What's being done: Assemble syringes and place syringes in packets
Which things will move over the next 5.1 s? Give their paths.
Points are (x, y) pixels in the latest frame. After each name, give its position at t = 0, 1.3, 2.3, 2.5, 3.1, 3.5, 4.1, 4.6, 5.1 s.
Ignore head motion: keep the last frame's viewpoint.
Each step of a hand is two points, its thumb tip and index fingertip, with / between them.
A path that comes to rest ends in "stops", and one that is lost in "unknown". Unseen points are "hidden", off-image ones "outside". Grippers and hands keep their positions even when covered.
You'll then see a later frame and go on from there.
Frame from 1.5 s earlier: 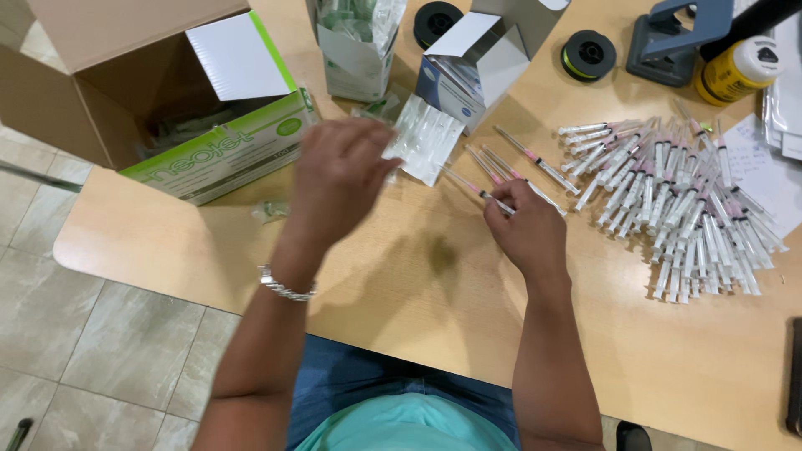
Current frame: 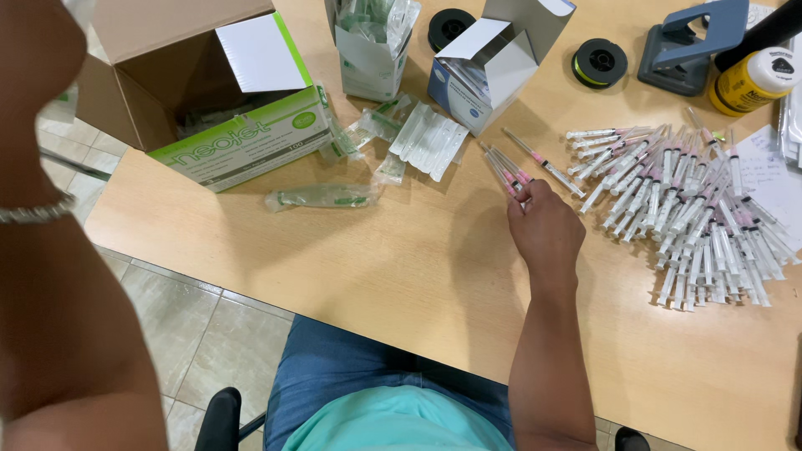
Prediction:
clear plastic syringe: hidden (468, 193) (490, 175) (495, 174) (417, 143) (384, 118) (398, 166) (440, 265) (437, 267)
clear and green syringe wrapper: (60, 106) (466, 196) (477, 193) (463, 187) (453, 159) (499, 120) (363, 107) stops
left hand: (165, 39)/(171, 44) (464, 195)/(462, 185) (472, 200)/(452, 212) (433, 149)/(452, 161) (405, 132)/(412, 129) (368, 113)/(381, 120) (398, 136)/(396, 143) (459, 245)/(453, 239) (460, 249)/(455, 241)
right hand: (514, 204)/(521, 207) (484, 202)/(480, 195) (491, 180)/(490, 164) (498, 181)/(507, 179) (499, 182)/(498, 173) (536, 164)/(538, 163) (440, 88)/(451, 76) (496, 69)/(484, 74) outside/(544, 30)

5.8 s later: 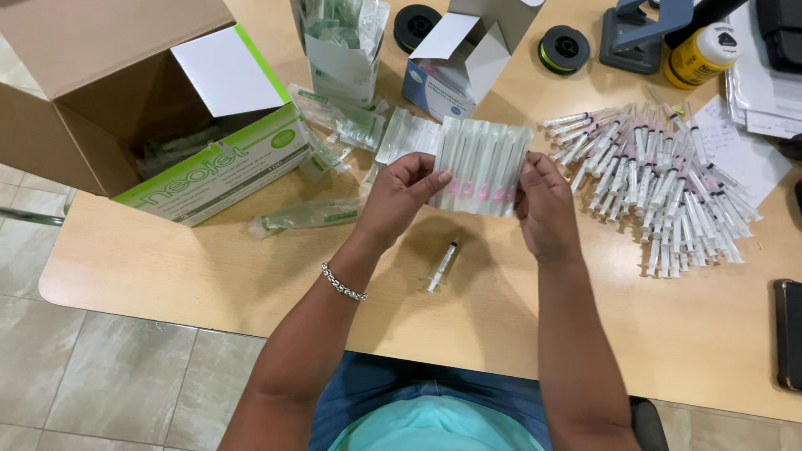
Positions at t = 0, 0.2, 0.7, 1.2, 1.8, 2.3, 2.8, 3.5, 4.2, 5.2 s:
clear plastic syringe: (442, 267) (442, 267) (442, 267) (442, 267) (442, 267) (442, 267) (442, 267) (442, 267) (453, 256) (470, 205)
blister strip of pink needles: (481, 167) (474, 179) (466, 211) (460, 213) (459, 220) (454, 224) (449, 219) (427, 182) (433, 171) (433, 171)
capped needle with pink hub: hidden hidden hidden hidden hidden (466, 181) (465, 185) (400, 134) (557, 173) (522, 184)
left hand: (445, 173)/(444, 169) (453, 186)/(448, 180) (459, 191)/(459, 188) (458, 189)/(458, 189) (460, 202)/(447, 196) (451, 200)/(440, 206) (455, 189)/(449, 180) (367, 129)/(367, 117) (453, 271)/(438, 262) (464, 211)/(470, 213)
right hand: (526, 168)/(520, 166) (519, 189)/(538, 154) (496, 194)/(499, 188) (478, 202)/(478, 195) (470, 196)/(467, 195) (466, 186)/(470, 186) (472, 191)/(465, 182) (473, 182)/(485, 168) (558, 171)/(563, 159) (521, 182)/(534, 181)

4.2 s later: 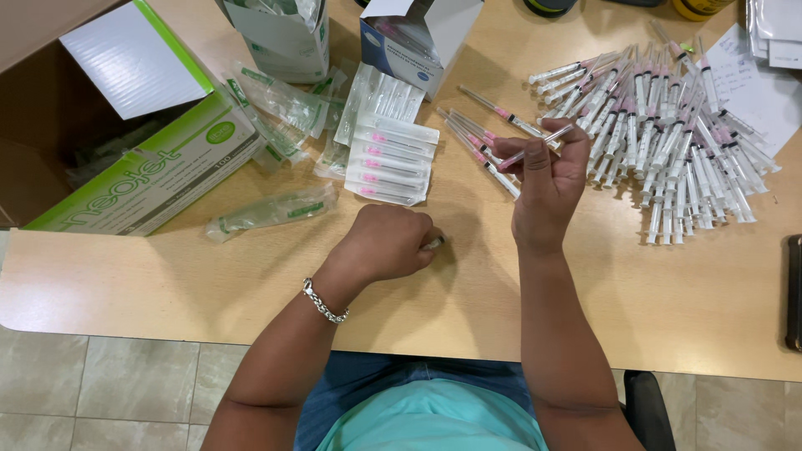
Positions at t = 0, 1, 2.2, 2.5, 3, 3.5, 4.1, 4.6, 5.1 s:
clear plastic syringe: (429, 246) (436, 194) (429, 197) (445, 186) (530, 141) (534, 132) stops
blister strip of pink needles: (391, 160) (391, 160) (391, 160) (391, 160) (398, 159) (398, 161) (418, 185) (434, 213) (421, 200)
capped needle with pink hub: (536, 145) (497, 162) (483, 161) (510, 142) (498, 107) (485, 104) stops
left hand: (434, 257)/(418, 248) (438, 193)/(446, 194) (399, 168)/(416, 207) (428, 182)/(417, 183) (371, 150)/(343, 136) (371, 167)/(345, 126) (408, 165)/(399, 161) (417, 191)/(412, 190) (413, 179)/(401, 182)
right hand: (539, 140)/(547, 124) (498, 156)/(514, 154) (462, 166)/(474, 165) (458, 170)/(450, 151) (511, 139)/(528, 125) (480, 140)/(489, 125) (432, 181)/(440, 158) (442, 187)/(433, 180) (434, 175)/(440, 180)

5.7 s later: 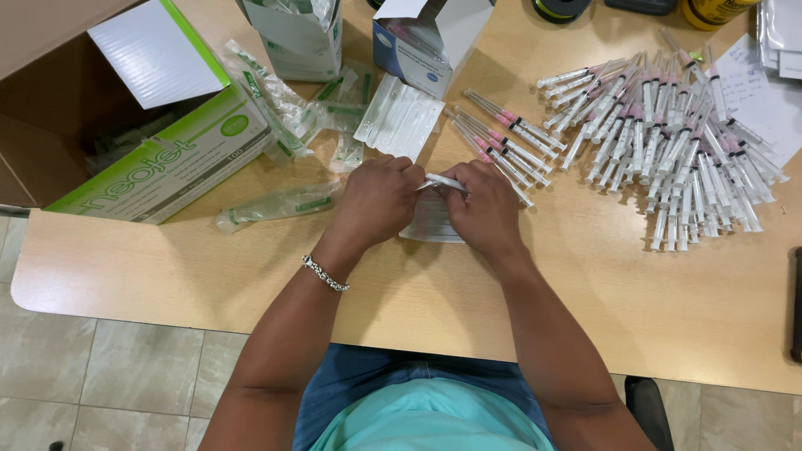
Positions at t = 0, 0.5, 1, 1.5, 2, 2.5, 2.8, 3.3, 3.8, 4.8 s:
blister strip of pink needles: (434, 213) (429, 207) (423, 211) (426, 192) (419, 192) (419, 194) (417, 193) (418, 195) (425, 197) (425, 197)
clear plastic syringe: hidden hidden hidden hidden hidden hidden hidden (26, 77) (419, 125) (451, 172)
clear and green syringe wrapper: hidden hidden hidden hidden hidden hidden hidden (35, 73) (435, 107) (451, 172)
left hand: (419, 188)/(413, 188) (424, 176)/(409, 185) (420, 176)/(420, 169) (368, 138)/(367, 125) (316, 131)/(321, 112) (145, 131)/(162, 137) (145, 135)/(142, 146) outside (394, 156)/(407, 157) (436, 178)/(440, 166)
right hand: (441, 188)/(443, 184) (434, 189)/(434, 176) (436, 186)/(440, 176) (442, 173)/(460, 145) (428, 187)/(431, 174) (436, 183)/(430, 178) (436, 184)/(430, 178) (435, 185)/(430, 178) (449, 185)/(436, 153) (462, 176)/(463, 166)

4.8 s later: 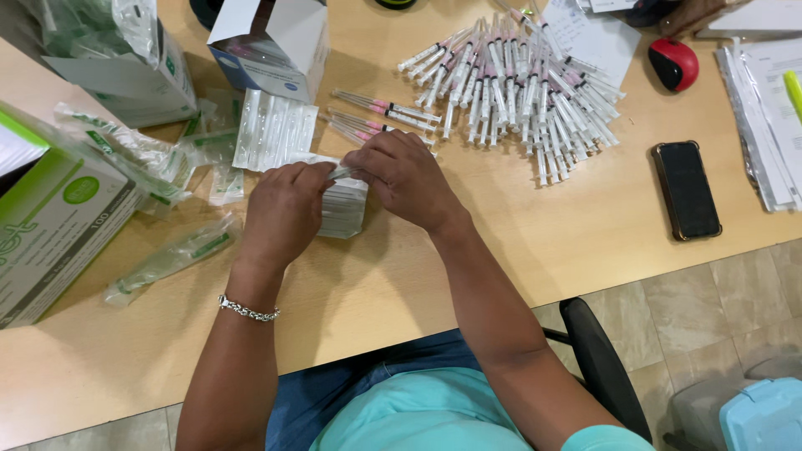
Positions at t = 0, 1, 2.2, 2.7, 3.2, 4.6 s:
blister strip of pink needles: (338, 207) (338, 207) (338, 207) (338, 207) (338, 207) (319, 214)
clear plastic syringe: (340, 172) (317, 164) (250, 141) (164, 154) (188, 148) (296, 166)
clear and green syringe wrapper: (340, 172) (317, 164) (294, 150) (302, 140) (284, 148) (154, 149)
left hand: (329, 181)/(330, 169) (316, 184)/(297, 191) (204, 136)/(215, 131) (106, 157)/(116, 145) (143, 139)/(158, 125) (307, 162)/(300, 160)
right hand: (348, 172)/(347, 162) (336, 170)/(329, 158) (355, 148)/(365, 147) (363, 140)/(369, 145) (344, 149)/(349, 142) (308, 199)/(317, 174)

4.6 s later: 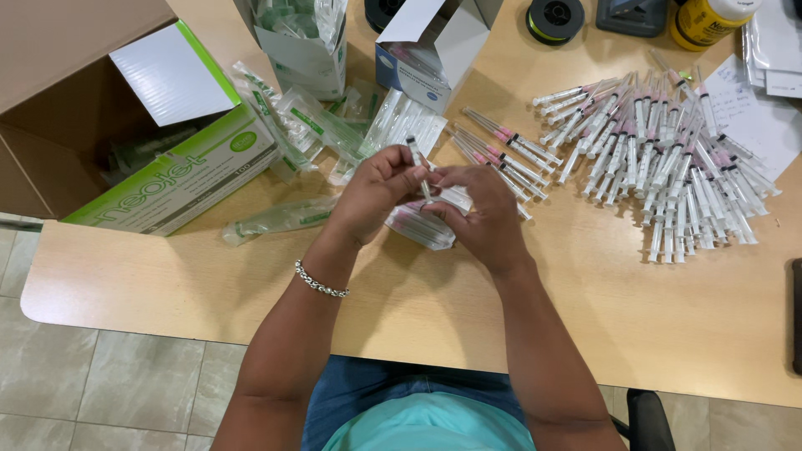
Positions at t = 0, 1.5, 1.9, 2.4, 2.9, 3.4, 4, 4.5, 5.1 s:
blister strip of pink needles: (426, 220) (421, 227) (430, 215) (433, 197) stops
clear plastic syringe: (419, 169) (389, 185) (397, 171) (380, 144) (432, 185) (438, 190) (459, 225) (462, 240) (464, 202)
capped needle with pink hub: hidden hidden hidden (512, 182) (505, 169) (502, 173) (516, 176) (525, 180) (502, 159)
left hand: (430, 169)/(423, 165) (406, 200)/(395, 206) (415, 182)/(399, 198) (405, 165)/(383, 135) (434, 187)/(448, 179) (441, 194)/(453, 190) (469, 210)/(470, 242) (476, 227)/(478, 252) (469, 198)/(474, 209)
right hand: (422, 204)/(438, 184) (547, 149)/(541, 153) (434, 245)/(443, 179) (492, 190)/(501, 182) (515, 164)/(504, 164) (514, 164)/(504, 170) (507, 176)/(505, 166) (493, 207)/(500, 196) (478, 181)/(478, 179)

